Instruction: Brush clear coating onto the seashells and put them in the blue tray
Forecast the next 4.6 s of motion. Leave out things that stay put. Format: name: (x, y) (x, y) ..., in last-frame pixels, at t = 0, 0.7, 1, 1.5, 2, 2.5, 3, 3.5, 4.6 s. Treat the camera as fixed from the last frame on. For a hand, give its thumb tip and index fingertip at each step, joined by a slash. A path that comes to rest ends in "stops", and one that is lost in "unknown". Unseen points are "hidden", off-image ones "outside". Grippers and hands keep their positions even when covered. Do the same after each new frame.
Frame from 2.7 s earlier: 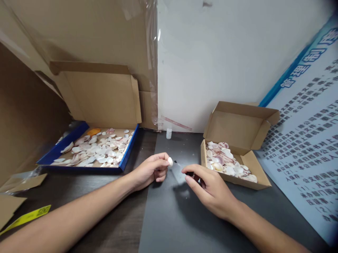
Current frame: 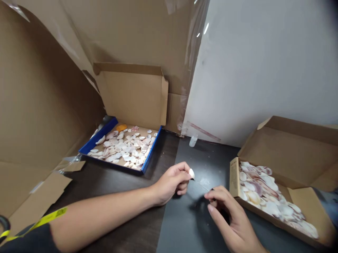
small coating brush with dark handle: (208, 191) (212, 189) (211, 186) (208, 188) (205, 194) (208, 193) (209, 193) (209, 194) (204, 199)
right hand: (211, 206)/(205, 201) (213, 201)/(207, 194) (208, 193)/(203, 186) (208, 197)/(200, 188) (206, 205)/(198, 195) (207, 211)/(199, 196) (207, 212)/(199, 197) (206, 207)/(199, 195) (205, 215)/(197, 199)

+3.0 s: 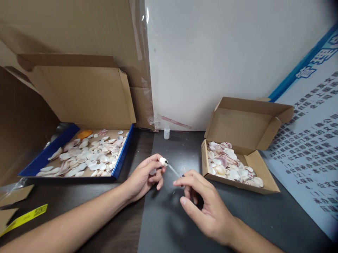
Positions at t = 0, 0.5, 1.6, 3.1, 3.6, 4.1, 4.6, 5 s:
small coating brush with dark handle: (181, 179) (182, 180) (177, 187) (180, 182) (178, 186) (179, 186) (176, 186) (175, 189)
right hand: (181, 198)/(172, 186) (181, 193)/(173, 184) (179, 202)/(171, 189) (180, 202)/(173, 189) (180, 199)/(172, 189) (180, 197)/(173, 189) (178, 201)/(170, 194) (177, 206)/(169, 195)

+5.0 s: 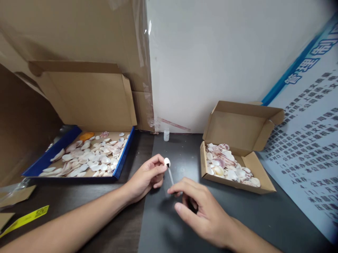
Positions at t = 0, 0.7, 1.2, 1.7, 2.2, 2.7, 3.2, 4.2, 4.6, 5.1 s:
small coating brush with dark handle: (174, 188) (178, 184) (178, 186) (185, 177) (183, 176) (183, 176) (180, 176) (184, 173) (182, 172) (180, 162)
small white seashell: (167, 162) (194, 158) hidden hidden hidden hidden hidden hidden hidden hidden
left hand: (168, 166)/(163, 167) (196, 158)/(189, 164) (208, 163)/(212, 161) (166, 165)/(165, 162) (170, 167)/(165, 165) (171, 171)/(165, 168) (171, 171)/(165, 171) (171, 165)/(167, 168) (170, 163)/(166, 169) (167, 159)/(163, 165)
right hand: (177, 204)/(169, 194) (177, 191)/(173, 186) (178, 194)/(172, 188) (183, 183)/(182, 178) (181, 181)/(180, 177) (180, 181)/(180, 178) (178, 184)/(177, 181) (183, 177)/(179, 178) (179, 174)/(174, 173) (177, 166)/(177, 161)

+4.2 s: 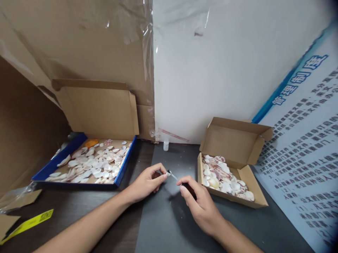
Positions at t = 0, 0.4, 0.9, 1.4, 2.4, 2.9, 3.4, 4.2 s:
small coating brush with dark handle: (182, 183) (180, 183) (178, 173) (180, 174) (180, 176) (181, 176) (182, 177) (182, 174)
left hand: (170, 175)/(165, 178) (169, 174)/(165, 179) (166, 169)/(162, 175) (168, 171)/(164, 175) stops
right hand: (181, 188)/(177, 189) (177, 185)/(172, 184) (176, 176)/(175, 172) (179, 178)/(178, 174) (181, 180)/(177, 177) stops

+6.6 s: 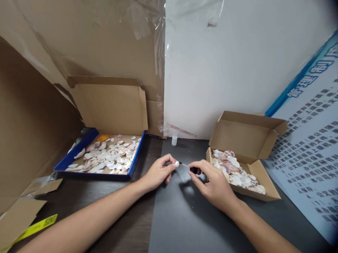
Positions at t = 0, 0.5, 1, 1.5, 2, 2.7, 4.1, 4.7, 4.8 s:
small coating brush with dark handle: (192, 169) (190, 169) (192, 167) (191, 168) (188, 160) (189, 154) (187, 155) stops
small white seashell: (177, 164) (176, 163) (177, 162) (176, 160) (174, 158) (173, 158) (172, 157) stops
left hand: (179, 164)/(174, 167) (179, 163)/(173, 166) (179, 165)/(173, 165) (178, 162)/(173, 164) (175, 159)/(172, 161) (174, 160)/(171, 162) (173, 157)/(170, 160) stops
right hand: (192, 173)/(189, 170) (192, 173)/(188, 170) (193, 172)/(188, 169) (193, 172)/(188, 169) (189, 163)/(183, 164) (189, 155)/(186, 155) (187, 156)/(184, 155) stops

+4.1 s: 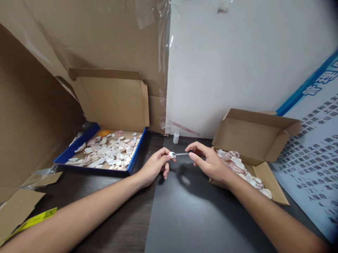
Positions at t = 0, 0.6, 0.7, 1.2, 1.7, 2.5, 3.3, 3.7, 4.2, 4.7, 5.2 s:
small coating brush with dark handle: (188, 153) (189, 155) (189, 156) (188, 155) (187, 156) (188, 156) (186, 158) (185, 158) (184, 158) (184, 160) (184, 161)
right hand: (188, 155)/(186, 153) (189, 156)/(187, 153) (189, 157)/(186, 153) (188, 156)/(185, 155) (187, 160)/(184, 157) (187, 161)/(184, 158) (187, 163)/(184, 160) (186, 164)/(183, 160) (186, 164)/(183, 160) (185, 166)/(182, 162) (186, 168)/(183, 164)

